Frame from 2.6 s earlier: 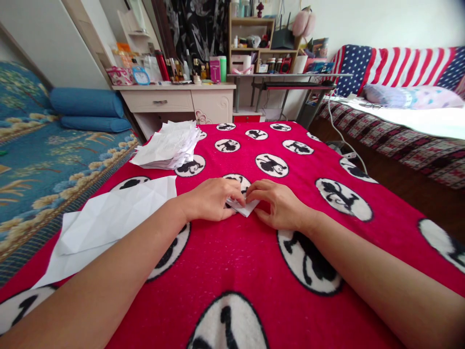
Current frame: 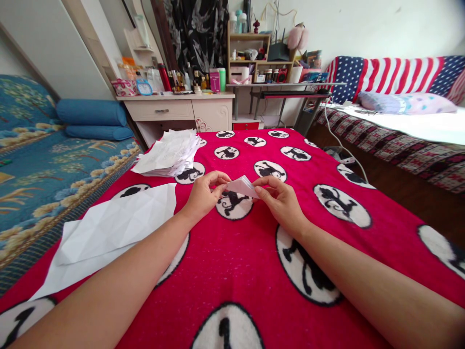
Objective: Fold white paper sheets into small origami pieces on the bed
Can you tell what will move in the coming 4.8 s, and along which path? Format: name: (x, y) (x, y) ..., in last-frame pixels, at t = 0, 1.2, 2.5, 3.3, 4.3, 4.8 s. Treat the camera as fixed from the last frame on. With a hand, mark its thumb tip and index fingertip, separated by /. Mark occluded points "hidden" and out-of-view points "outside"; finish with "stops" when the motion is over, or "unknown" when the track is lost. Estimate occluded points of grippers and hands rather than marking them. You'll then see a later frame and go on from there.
small white origami piece: (243, 187) (245, 192) (247, 195) (244, 196) (243, 188) (244, 185)
left hand: (227, 186)/(229, 182) (238, 184)/(237, 182) (249, 197)/(244, 191) (236, 198)/(238, 186) (241, 185)/(241, 189) (245, 197)/(246, 194)
right hand: (255, 188)/(254, 187) (253, 193)/(251, 183) (249, 193)/(252, 209) (256, 198)/(255, 206) (255, 185)/(251, 183) (251, 195)/(246, 196)

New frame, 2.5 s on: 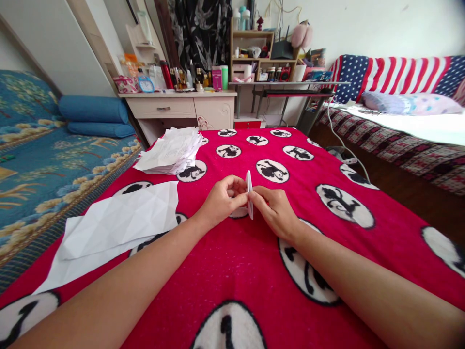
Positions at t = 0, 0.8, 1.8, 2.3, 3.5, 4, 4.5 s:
small white origami piece: (250, 194) (247, 195) (246, 187) (246, 183) (250, 196) (244, 188) (248, 189)
left hand: (252, 196)/(246, 190) (238, 197)/(241, 184) (244, 184)/(244, 188) (248, 196)/(249, 193) (255, 201)/(251, 199) (243, 184)/(237, 179) (249, 191)/(244, 194)
right hand: (252, 192)/(254, 208) (258, 197)/(258, 205) (258, 184)/(253, 181) (253, 193)/(249, 194) (257, 187)/(257, 192) (247, 197)/(253, 210) (245, 195)/(247, 200)

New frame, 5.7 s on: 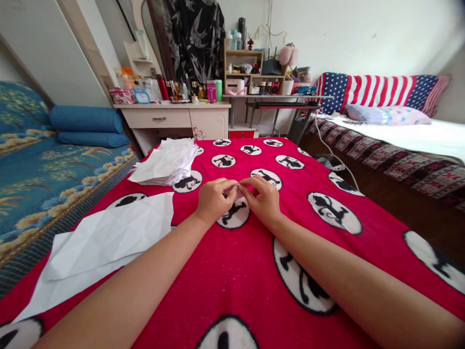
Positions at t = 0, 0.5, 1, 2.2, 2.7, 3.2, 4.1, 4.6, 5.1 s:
small white origami piece: (239, 190) (239, 189) (239, 190) (239, 194) (238, 187) (238, 185) stops
left hand: (235, 187)/(239, 185) (237, 188)/(240, 188) (236, 187)/(240, 187) (233, 186)/(231, 191) (222, 189)/(233, 189) (221, 187)/(232, 181) (227, 186)/(229, 188) (223, 187)/(227, 178) (227, 188)/(228, 184)
right hand: (241, 187)/(240, 186) (243, 186)/(240, 185) (244, 187)/(242, 187) (248, 186)/(250, 189) (256, 186)/(252, 184) (258, 186)/(256, 185) (257, 187)/(258, 189) (262, 183)/(262, 186) (262, 184)/(263, 188)

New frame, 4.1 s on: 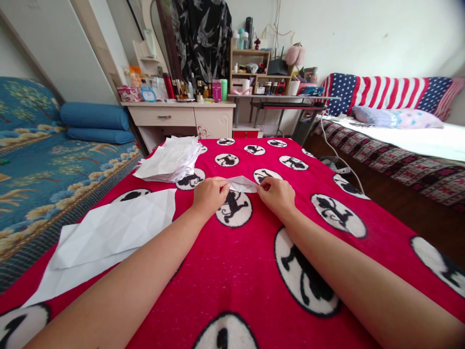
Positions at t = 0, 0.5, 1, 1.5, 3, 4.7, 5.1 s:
small white origami piece: (242, 184) (243, 179) (244, 183) (248, 186) (242, 188) (268, 151) (266, 151)
left hand: (230, 185)/(232, 187) (225, 185)/(229, 177) (229, 186)/(230, 182) (233, 190)/(232, 188) (231, 188)/(230, 187) (228, 186)/(231, 181) (227, 186)/(232, 183)
right hand: (260, 186)/(261, 188) (264, 183)/(265, 186) (265, 184)/(266, 188) (250, 192)/(252, 180) (257, 186)/(260, 186) (281, 154)/(280, 150) (274, 158)/(271, 152)

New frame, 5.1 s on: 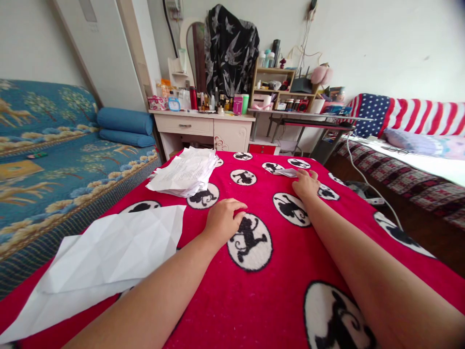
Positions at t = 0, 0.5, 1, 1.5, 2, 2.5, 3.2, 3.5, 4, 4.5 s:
creased white paper sheet: (120, 247) (120, 247) (120, 247) (120, 247) (146, 243) (280, 243) (276, 249) stops
left hand: (243, 212)/(249, 209) (244, 214)/(249, 210) (244, 215)/(249, 212) (174, 216)/(185, 202) (172, 208)/(173, 205) (245, 209)/(244, 210) (245, 215)/(240, 195) (256, 232)/(262, 218) (259, 231)/(256, 211) (258, 232)/(256, 218)
right hand: (297, 182)/(294, 173) (288, 179)/(293, 170) (263, 218)/(268, 202) (256, 228)/(260, 211) (256, 229)/(259, 213) (301, 233)/(285, 231) (289, 237)/(288, 219) (290, 237)/(287, 219) (293, 235)/(290, 217) (291, 237)/(290, 216)

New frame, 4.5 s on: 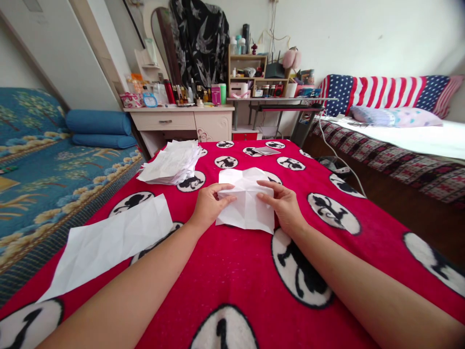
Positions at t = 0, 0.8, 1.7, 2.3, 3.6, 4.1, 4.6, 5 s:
creased white paper sheet: (246, 199) (245, 202) (236, 214) (246, 214) (240, 215) (238, 221) (239, 195) (244, 199)
left hand: (236, 197)/(234, 188) (233, 190)/(226, 182) (234, 204)/(229, 198) (237, 215)/(240, 207) (238, 214)/(241, 198) (241, 217)/(243, 207) (239, 189)/(232, 188) (248, 203)/(241, 195)
right hand: (258, 194)/(259, 181) (261, 191)/(265, 177) (249, 211)/(239, 208) (255, 203)/(254, 190) (248, 214)/(250, 205) (247, 213)/(244, 209) (241, 203)/(254, 180) (261, 192)/(259, 184)

